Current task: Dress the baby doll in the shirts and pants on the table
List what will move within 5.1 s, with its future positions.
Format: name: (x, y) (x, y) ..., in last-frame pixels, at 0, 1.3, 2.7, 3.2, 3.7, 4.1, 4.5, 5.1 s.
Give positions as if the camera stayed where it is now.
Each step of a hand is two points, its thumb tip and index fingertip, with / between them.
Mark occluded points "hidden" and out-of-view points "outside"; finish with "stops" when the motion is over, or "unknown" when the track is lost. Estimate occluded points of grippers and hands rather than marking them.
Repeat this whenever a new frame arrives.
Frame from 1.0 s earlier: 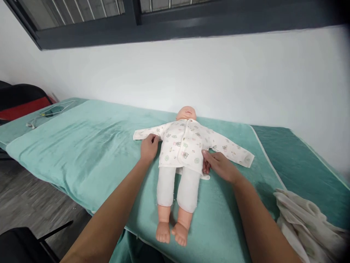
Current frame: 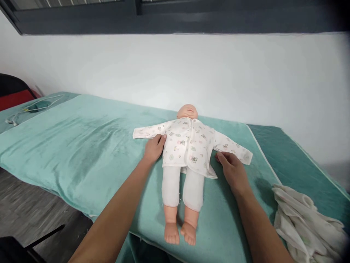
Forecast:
baby doll: (185, 163) (193, 150) stops
white patterned baby shirt: (188, 144) (196, 135) (195, 133) (195, 131) (196, 135) stops
white patterned baby pants: (307, 225) (307, 225) (307, 225) (307, 225) (307, 225) (258, 214) hidden hidden
left hand: (165, 135)/(163, 143) (179, 135)/(177, 130) (168, 148)/(172, 146) (170, 140)/(170, 147) (180, 153)/(184, 149) (200, 183)/(202, 164) (200, 164)/(179, 154) unknown
right hand: (218, 152)/(215, 154) (219, 132)/(212, 128) (196, 153)/(201, 137) (214, 151)/(214, 151) (272, 200)/(282, 193) (253, 185)/(254, 180) (230, 168)/(218, 151) (173, 154)/(193, 140)

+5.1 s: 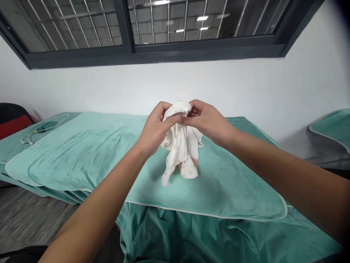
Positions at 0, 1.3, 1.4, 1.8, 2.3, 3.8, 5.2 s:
white patterned baby pants: (178, 139) (191, 140) (190, 141) (191, 146) (198, 147) (189, 142) (188, 178)
left hand: (183, 109)/(175, 113) (192, 90)/(180, 99) (196, 90)/(185, 100) (200, 113)/(198, 115) (199, 129)/(200, 128) (187, 116)/(192, 114) (197, 163)/(196, 164)
right hand: (177, 119)/(183, 115) (196, 106)/(206, 114) (195, 100)/(201, 110) (198, 114)/(192, 124) (210, 104)/(193, 117) (211, 121)/(193, 128) unknown

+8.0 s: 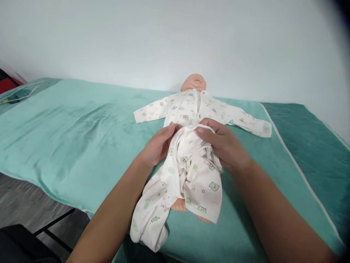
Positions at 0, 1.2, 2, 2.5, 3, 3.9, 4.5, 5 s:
white patterned baby pants: (180, 179) (176, 187) (184, 176) (182, 180) (185, 177) (193, 184) (199, 213) (192, 211)
left hand: (177, 125)/(183, 138) (183, 133)/(177, 136) (186, 162)/(188, 151) (183, 153)/(175, 148) (181, 146)/(185, 145) (200, 169)/(186, 171) (203, 216)/(203, 209) (173, 226)/(169, 223)
right hand: (196, 128)/(202, 136) (168, 163)/(181, 170) (194, 139)/(187, 140) (180, 169)/(177, 161) (184, 151)/(179, 147) (190, 162)/(187, 156) (190, 181)/(193, 181) (184, 186)/(197, 187)

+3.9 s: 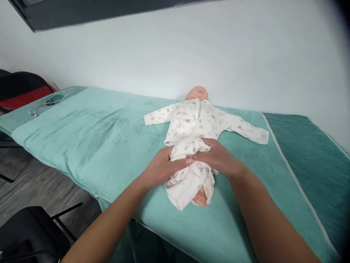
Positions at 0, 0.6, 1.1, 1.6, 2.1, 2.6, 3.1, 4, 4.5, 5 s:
white patterned baby pants: (189, 172) (190, 190) (186, 193) (187, 188) (185, 184) (186, 185) (185, 187) (186, 177) (186, 175) (184, 171)
left hand: (194, 159)/(184, 163) (191, 187)/(194, 188) (171, 202)/(168, 204) (169, 186)/(166, 193) (163, 166)/(163, 171) (164, 171)/(165, 173) (174, 192)/(162, 176) (165, 147)/(161, 145) (166, 163)/(165, 173) (165, 147)/(161, 153)
right hand: (187, 155)/(186, 152) (187, 171)/(190, 172) (182, 176)/(193, 178) (185, 170)/(188, 174) (180, 163)/(186, 167) (181, 163)/(186, 166) (185, 181)/(183, 173) (184, 156)/(182, 159) (184, 153)/(182, 156) (186, 156)/(182, 156)

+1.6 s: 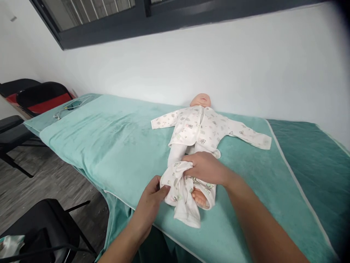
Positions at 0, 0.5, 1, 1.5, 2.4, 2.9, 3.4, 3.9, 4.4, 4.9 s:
white patterned baby pants: (188, 188) (186, 184) (187, 184) (186, 187) (188, 177) (188, 176) (186, 172) (186, 167) (186, 170) (187, 170)
left hand: (171, 182)/(169, 189) (166, 165)/(166, 170) (167, 169)/(168, 171) (176, 188)/(165, 174) (169, 149)/(165, 147) (169, 163)/(168, 172) (169, 149)/(165, 154) (167, 141)/(166, 147) (163, 138)/(163, 147) (165, 135)/(169, 141)
right hand: (186, 170)/(189, 173) (182, 162)/(187, 166) (183, 162)/(187, 165) (186, 178)/(184, 172) (185, 157)/(183, 159) (186, 154)/(184, 157) (188, 156)/(184, 156) (189, 148)/(194, 151) (186, 160)/(189, 155) (185, 148)/(185, 146)

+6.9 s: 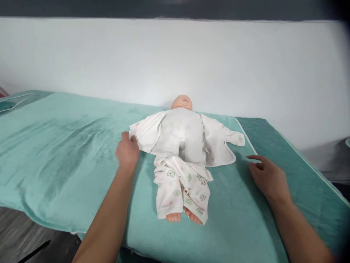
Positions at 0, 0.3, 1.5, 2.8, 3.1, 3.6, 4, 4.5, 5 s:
baby doll: (182, 145) (182, 145) (182, 145) (182, 145) (183, 137) stops
white patterned baby pants: (182, 185) (182, 185) (181, 179) (182, 174) (182, 174) (183, 174) (181, 175) (182, 175) (181, 166)
left hand: (133, 137)/(131, 135) (161, 142)/(159, 143) (162, 143)/(163, 144) (163, 150)/(165, 142) (165, 157)/(170, 143) (168, 161)/(173, 152) (162, 141)/(162, 141) (165, 138)/(168, 139) (165, 123)/(166, 124)
right hand: (252, 163)/(248, 157) (208, 163)/(209, 165) (202, 169)/(204, 170) (201, 144)/(201, 145) (197, 155)/(200, 146) (197, 152)/(201, 148) (198, 151)/(199, 149) (192, 149)/(198, 147) (201, 129)/(204, 135)

